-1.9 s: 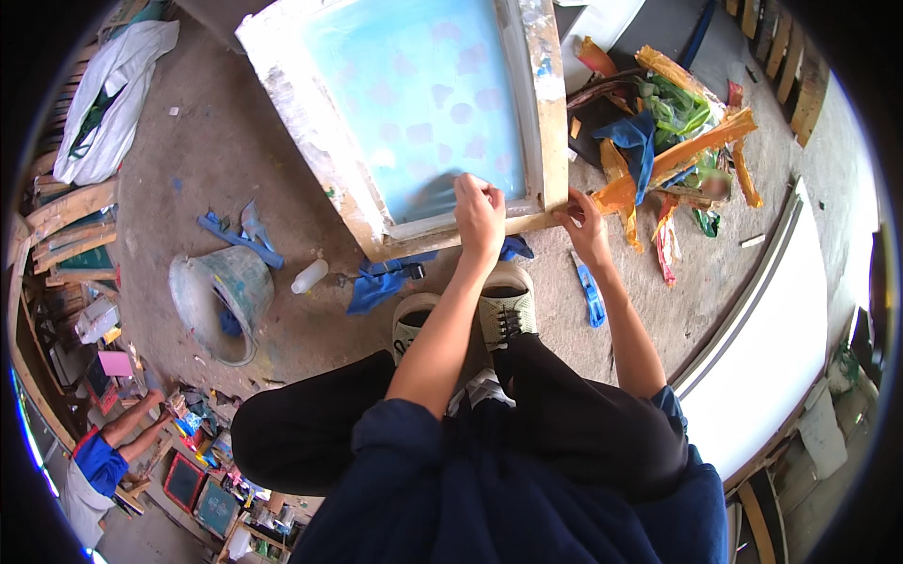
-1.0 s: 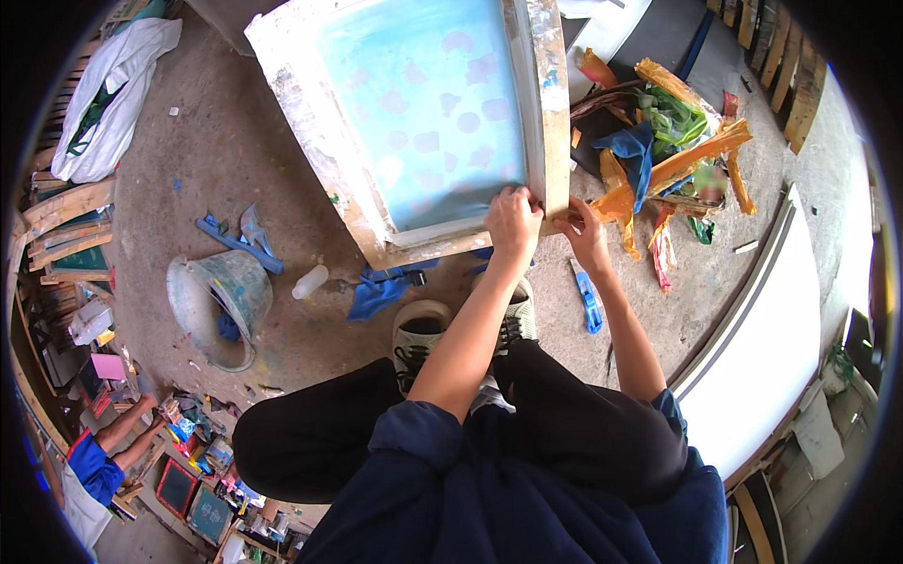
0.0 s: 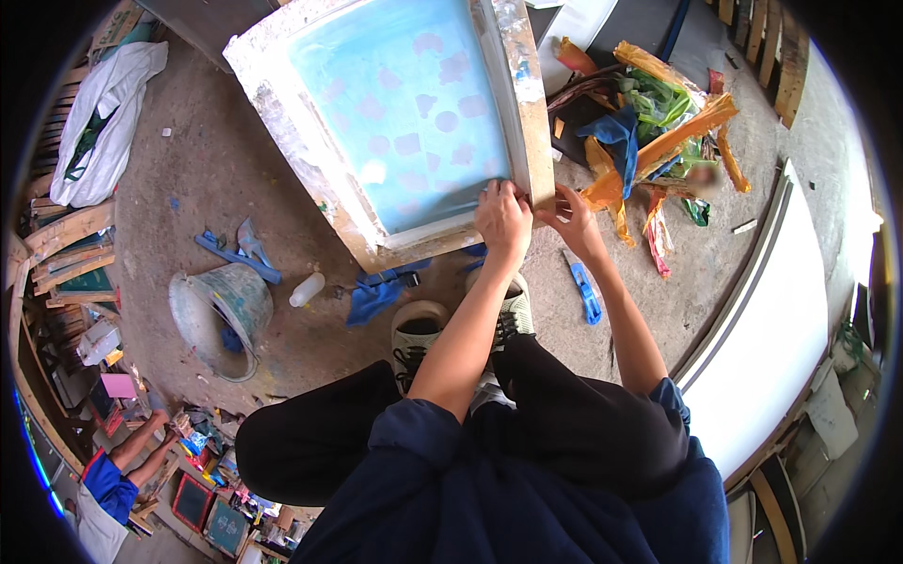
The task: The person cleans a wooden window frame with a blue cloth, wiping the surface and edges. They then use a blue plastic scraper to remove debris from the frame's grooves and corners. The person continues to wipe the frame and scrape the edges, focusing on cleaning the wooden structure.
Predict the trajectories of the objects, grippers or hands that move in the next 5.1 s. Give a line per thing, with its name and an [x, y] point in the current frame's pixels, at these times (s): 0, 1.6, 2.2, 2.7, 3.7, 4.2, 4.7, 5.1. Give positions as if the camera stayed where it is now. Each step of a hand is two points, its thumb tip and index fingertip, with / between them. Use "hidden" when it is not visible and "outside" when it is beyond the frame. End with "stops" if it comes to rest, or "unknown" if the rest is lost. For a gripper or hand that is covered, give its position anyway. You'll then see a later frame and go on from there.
left hand: [519, 199]/[514, 196] [520, 201]/[514, 195] [525, 218]/[521, 209] [524, 206]/[519, 206] [533, 220]/[522, 209] [531, 218]/[511, 215] [535, 217]/[527, 213] [535, 215]/[524, 212]

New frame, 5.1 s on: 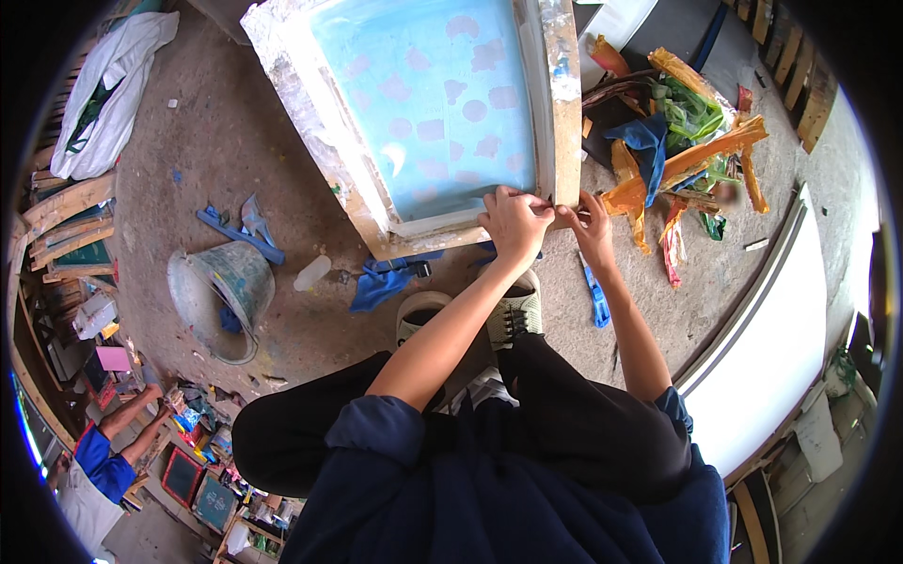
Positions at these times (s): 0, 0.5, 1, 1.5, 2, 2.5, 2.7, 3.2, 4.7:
left hand: [552, 213]/[541, 208] [549, 208]/[536, 205] [553, 211]/[542, 205] [542, 215]/[539, 213] [540, 194]/[548, 202] [540, 207]/[538, 211] [544, 210]/[537, 211] [541, 203]/[544, 208] [548, 208]/[544, 211]
right hand: [557, 209]/[572, 190] [558, 207]/[574, 189] [558, 209]/[576, 190] [562, 212]/[577, 194] [557, 210]/[572, 192] [558, 210]/[574, 192] [559, 211]/[575, 192] [560, 211]/[576, 194] [573, 212]/[603, 176]

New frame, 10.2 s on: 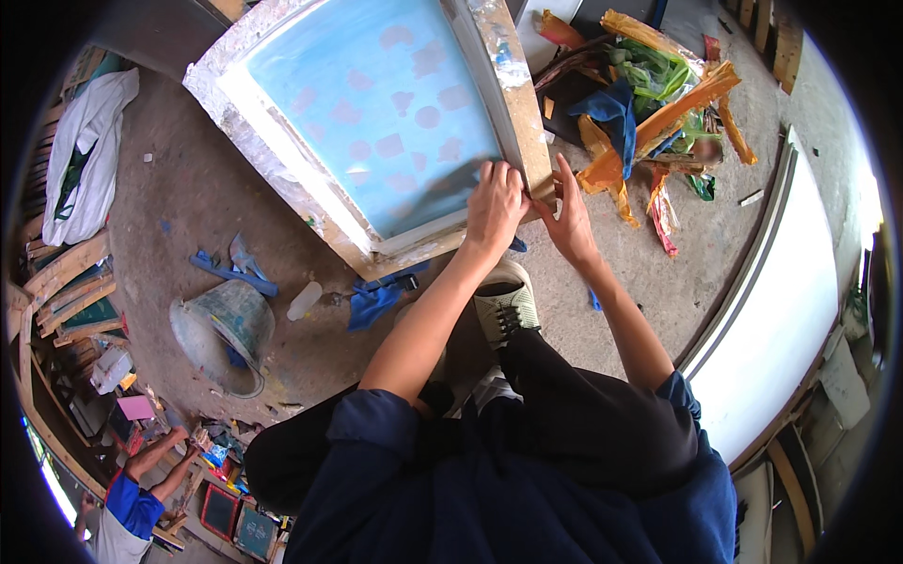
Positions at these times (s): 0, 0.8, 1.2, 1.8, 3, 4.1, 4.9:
wooden frame with light blue screen: [378, 117] [376, 117] [377, 116] [379, 114] [382, 122] [383, 125] [388, 134]
left hand: [521, 196]/[517, 186] [518, 198]/[521, 193] [520, 195]/[516, 184] [512, 195]/[518, 179] [515, 205]/[512, 194] [509, 205]/[508, 191] [519, 224]/[518, 218]
right hand: [536, 203]/[560, 156] [534, 203]/[556, 159] [528, 205]/[552, 160] [528, 208]/[549, 164] [520, 216]/[543, 172] [519, 216]/[538, 179] [528, 231]/[544, 196]

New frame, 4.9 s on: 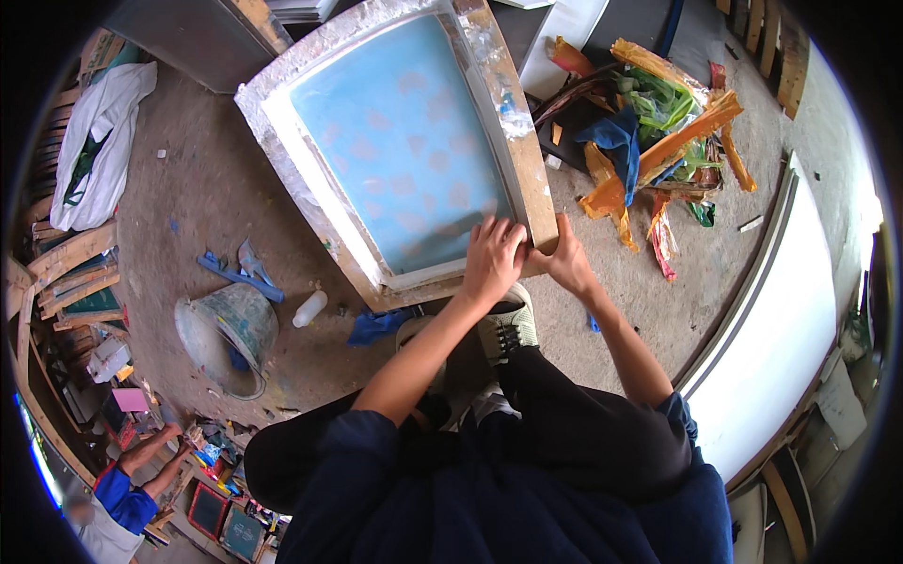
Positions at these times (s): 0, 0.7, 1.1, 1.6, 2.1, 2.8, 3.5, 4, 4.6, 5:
wooden frame with light blue screen: [399, 152] [399, 159] [403, 158] [410, 158] [426, 148] [421, 151] [424, 149] [423, 152] [413, 154] [414, 154]
left hand: [522, 246]/[520, 240] [520, 248]/[516, 241] [520, 244]/[510, 239] [509, 246]/[500, 243] [506, 254]/[499, 251] [511, 271]/[510, 259] [511, 269]/[505, 253] [504, 257]/[498, 252] stops
right hand: [529, 252]/[547, 219] [521, 237]/[543, 221] [526, 243]/[550, 214] [531, 240]/[520, 208] [539, 238]/[537, 236] [533, 242]/[531, 239] [526, 237]/[527, 239] [532, 233]/[533, 230] [534, 239]/[530, 238] [532, 241]/[528, 238]

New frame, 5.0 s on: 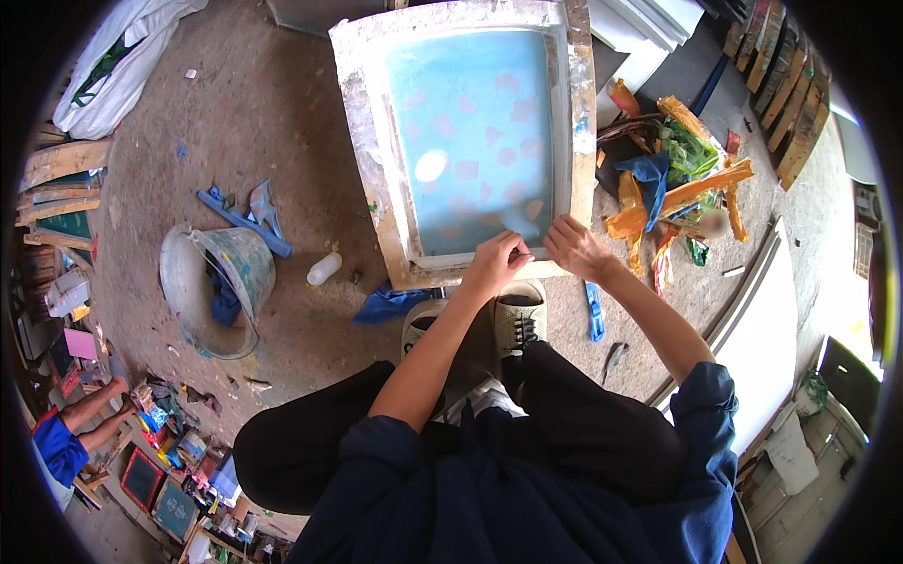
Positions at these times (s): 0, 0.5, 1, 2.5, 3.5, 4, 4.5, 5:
left hand: [531, 257]/[521, 252] [531, 257]/[520, 251] [529, 249]/[525, 242] [552, 248]/[550, 241] [555, 252]/[546, 251] [556, 252]/[544, 250] [553, 246]/[549, 240] [553, 254]/[552, 244]
right hand: [558, 247]/[556, 243] [555, 248]/[555, 244] [563, 233]/[559, 218] [554, 264]/[577, 221] stops

